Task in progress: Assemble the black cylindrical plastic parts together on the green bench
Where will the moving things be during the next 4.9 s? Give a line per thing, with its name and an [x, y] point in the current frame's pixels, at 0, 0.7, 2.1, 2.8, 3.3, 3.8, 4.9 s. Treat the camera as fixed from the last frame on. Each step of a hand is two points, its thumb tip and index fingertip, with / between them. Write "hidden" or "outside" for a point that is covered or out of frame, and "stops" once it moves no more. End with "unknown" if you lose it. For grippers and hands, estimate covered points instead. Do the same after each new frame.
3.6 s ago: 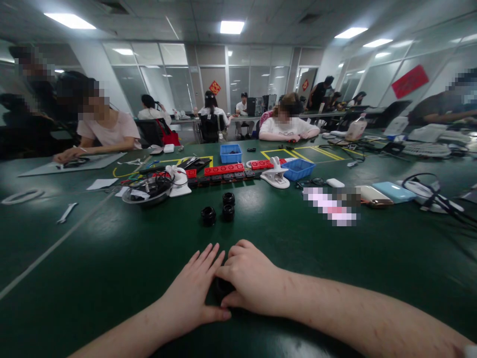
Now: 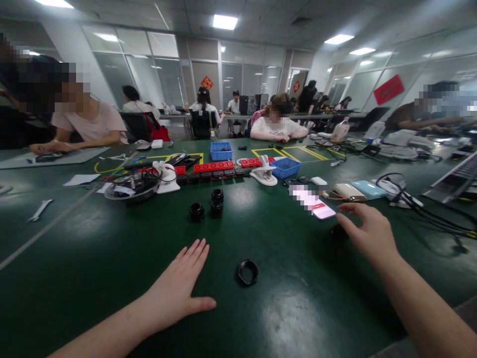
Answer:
black plastic ring nut: [247, 271] [260, 262] hidden [361, 215] [366, 216] [355, 219] [344, 223]
right hand: [333, 216]/[333, 210] [259, 272]/[252, 254] unknown

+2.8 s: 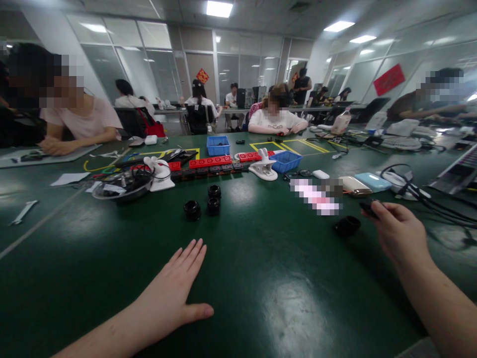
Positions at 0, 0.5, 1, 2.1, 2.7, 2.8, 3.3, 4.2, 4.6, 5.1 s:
black plastic ring nut: [370, 209] [376, 210] [363, 213] [351, 218] [346, 216] [347, 217] [351, 218] stops
black plastic cable gland with nut: [215, 193] [215, 193] [215, 193] [215, 193] [215, 193] [215, 193] [215, 193] [235, 195] [248, 229] [231, 282]
left hand: [212, 307]/[208, 247] [212, 308]/[207, 247] [210, 305]/[207, 247] [212, 305]/[205, 247] [213, 306]/[208, 248] [213, 306]/[207, 248] [215, 310]/[207, 247] [214, 311]/[207, 247] [215, 310]/[207, 248] [212, 328]/[218, 263]
right hand: [373, 201]/[381, 205] [363, 210]/[376, 197] [353, 213]/[358, 204] [337, 218]/[341, 211] [335, 215]/[336, 209] [339, 212]/[339, 206] [295, 200]/[294, 191] [227, 192]/[229, 190] [241, 230]/[243, 223] [225, 287]/[224, 273]

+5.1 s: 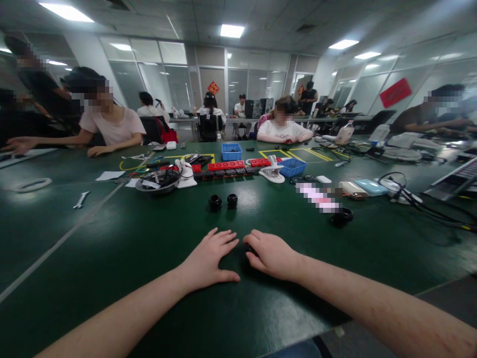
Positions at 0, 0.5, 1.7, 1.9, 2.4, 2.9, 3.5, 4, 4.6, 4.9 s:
black plastic cable gland with nut: [251, 252] [233, 266] [241, 269] [241, 268] [239, 261] [238, 263] [234, 266] stops
left hand: [238, 281]/[240, 241] [237, 282]/[245, 254] [243, 289]/[244, 262] [243, 287]/[243, 260] [243, 290]/[245, 247] [241, 280]/[246, 252] [240, 282]/[247, 253] [239, 276]/[245, 260] [241, 282]/[246, 257] [237, 282]/[245, 257]
right hand: [248, 253]/[246, 246] [238, 274]/[231, 260] [287, 188]/[294, 182] [259, 200]/[261, 193] [238, 260]/[233, 244] [234, 276]/[232, 250] [241, 277]/[238, 267] [239, 291]/[244, 286] [233, 278]/[239, 251] [240, 275]/[237, 255]

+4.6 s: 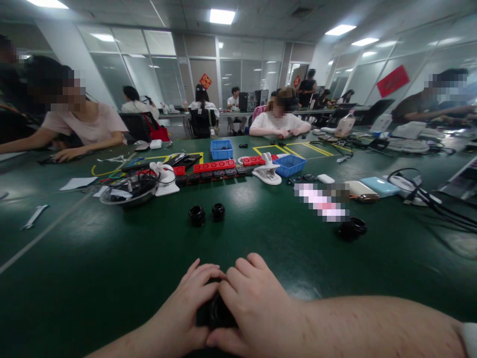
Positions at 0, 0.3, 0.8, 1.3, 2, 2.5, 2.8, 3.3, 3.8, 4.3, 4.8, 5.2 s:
left hand: [223, 339]/[231, 295] [218, 336]/[231, 294] [227, 350]/[233, 293] [222, 328]/[234, 285] [221, 337]/[233, 289] [224, 344]/[233, 293] [224, 339]/[235, 283] [223, 339]/[232, 296] [230, 348]/[233, 297] [225, 341]/[236, 286] [222, 335]/[232, 292] [221, 341]/[232, 290]
right hand: [206, 347]/[220, 293] [218, 341]/[216, 302] [223, 338]/[209, 338] [221, 340]/[198, 325] [220, 341]/[219, 321] [228, 335]/[223, 349] [227, 336]/[205, 321] [215, 339]/[223, 314] [230, 340]/[222, 344] [218, 347]/[205, 329] [208, 355]/[213, 297] [222, 344]/[212, 320]

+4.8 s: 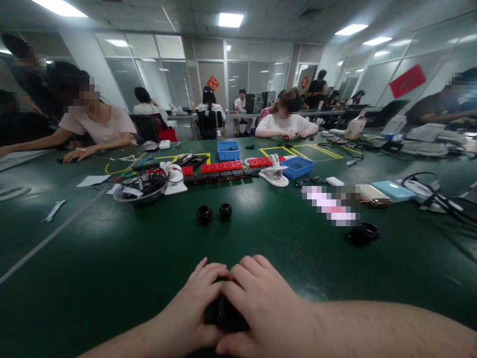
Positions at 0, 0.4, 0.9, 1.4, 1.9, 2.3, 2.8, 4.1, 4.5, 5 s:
right hand: [217, 352]/[221, 295] [230, 342]/[221, 318] [228, 356]/[223, 345] outside/[206, 303] [216, 337]/[217, 304] [222, 352]/[219, 332] outside/[203, 339] [233, 357]/[222, 342] [234, 353]/[218, 335] [219, 339]/[219, 302]

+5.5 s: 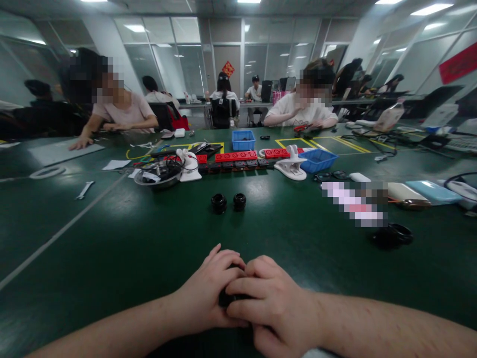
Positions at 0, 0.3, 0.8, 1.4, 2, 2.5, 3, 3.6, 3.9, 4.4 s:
left hand: [245, 325]/[251, 282] [243, 322]/[252, 280] [242, 324]/[252, 279] [244, 323]/[253, 281] [242, 321]/[254, 275] [239, 320]/[253, 279] [247, 328]/[251, 285] [242, 323]/[253, 278] [239, 321]/[253, 279] [238, 317]/[248, 289]
right hand: [253, 331]/[231, 322] [247, 329]/[221, 304] [233, 325]/[232, 282] [246, 333]/[236, 318] [232, 343]/[231, 276] [237, 325]/[228, 287] [249, 327]/[234, 321] [229, 332]/[235, 282] [243, 319]/[231, 296] [237, 346]/[238, 332]

